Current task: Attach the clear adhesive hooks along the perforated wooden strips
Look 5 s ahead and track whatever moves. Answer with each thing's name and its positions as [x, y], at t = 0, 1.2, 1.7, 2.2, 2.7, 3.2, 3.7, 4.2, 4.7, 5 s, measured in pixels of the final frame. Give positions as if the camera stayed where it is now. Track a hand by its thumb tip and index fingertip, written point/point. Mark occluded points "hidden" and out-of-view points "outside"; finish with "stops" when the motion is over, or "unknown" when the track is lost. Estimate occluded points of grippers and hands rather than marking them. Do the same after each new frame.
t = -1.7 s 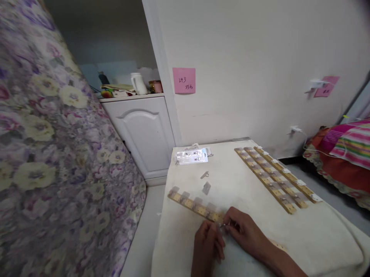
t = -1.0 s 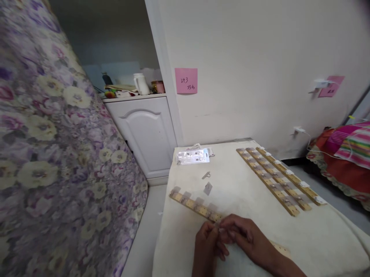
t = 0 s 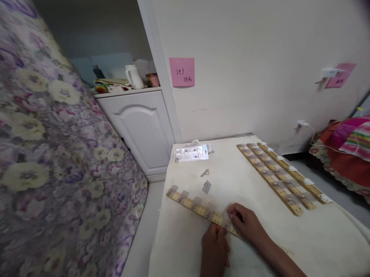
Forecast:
perforated wooden strip: [219, 220] [219, 220] [219, 220] [219, 220] [219, 220] [219, 220] [219, 220] [221, 222] [218, 216] [213, 213]
clear adhesive hook: [226, 217] [226, 219] [226, 219] [226, 218] [226, 218] [226, 219] [226, 218] [212, 212] stops
left hand: [223, 228]/[226, 238] [224, 227]/[225, 236] [224, 228]/[225, 235] [222, 229]/[225, 236] [221, 229]/[225, 235] [221, 228]/[224, 235] [221, 226]/[223, 235] [216, 232]/[216, 241] stops
right hand: [232, 215]/[230, 217] [232, 216]/[230, 215] [232, 216]/[229, 214] [232, 219]/[229, 213] [232, 218]/[229, 214] [232, 220]/[227, 212] [232, 218]/[228, 210] [246, 242]/[244, 233] [235, 231]/[236, 228] [226, 226]/[227, 224]

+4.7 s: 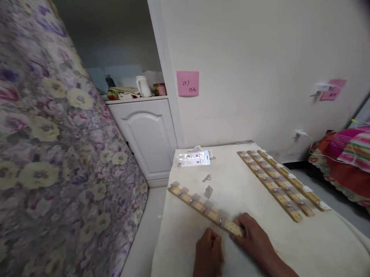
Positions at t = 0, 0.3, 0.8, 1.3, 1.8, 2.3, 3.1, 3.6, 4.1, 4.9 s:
clear adhesive hook: [208, 192] [208, 192] [208, 192] [207, 194] [230, 199] [235, 229] [242, 232] [239, 233] [229, 227] [230, 228]
left hand: [219, 237]/[220, 244] [219, 238]/[220, 245] [218, 241]/[220, 247] [220, 243]/[219, 246] [222, 238]/[221, 246] [238, 233]/[239, 246] [246, 235]/[246, 248] [237, 236]/[238, 248] [225, 228]/[227, 239] [225, 229]/[226, 236]
right hand: [236, 235]/[238, 232] [228, 231]/[229, 228] [225, 210]/[226, 210] [213, 192]/[214, 193] [240, 202]/[240, 205] [245, 239]/[244, 250] [251, 232]/[241, 221] [247, 228]/[241, 226] [237, 221]/[232, 219] [237, 220]/[231, 216]

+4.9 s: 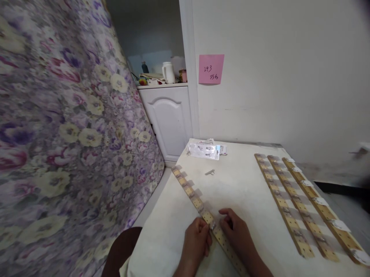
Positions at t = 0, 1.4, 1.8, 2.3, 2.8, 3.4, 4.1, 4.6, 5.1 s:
clear adhesive hook: [210, 172] [210, 172] [210, 172] [210, 172] [210, 172] [210, 172] [208, 174] [247, 202] [233, 238]
right hand: [224, 221]/[220, 215] [223, 221]/[220, 215] [219, 222]/[220, 216] [218, 222]/[219, 214] [218, 222]/[218, 213] [219, 190]/[220, 190] [212, 175]/[213, 177] [252, 211]/[248, 209] [245, 245]/[237, 246]

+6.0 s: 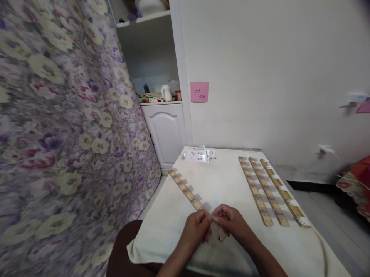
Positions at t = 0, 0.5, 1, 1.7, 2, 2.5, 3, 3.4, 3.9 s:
left hand: [212, 215]/[210, 225] [211, 225]/[211, 232] [212, 224]/[210, 231] [212, 221]/[210, 230] [211, 222]/[211, 231] [211, 222]/[211, 232] [212, 220]/[212, 232] [212, 220]/[212, 232] [213, 220]/[213, 229]
right hand: [213, 218]/[214, 217] [219, 213]/[217, 210] [219, 216]/[217, 212] stops

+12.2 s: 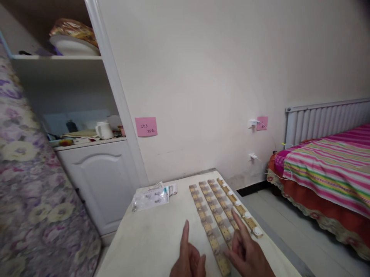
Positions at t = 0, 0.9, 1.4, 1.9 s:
left hand: [197, 247]/[182, 222] [192, 229]/[171, 204] [194, 230]/[173, 205] [204, 258]/[204, 249]
right hand: [230, 250]/[233, 212] [237, 219]/[242, 187] [237, 219]/[241, 188] [237, 253]/[235, 244]

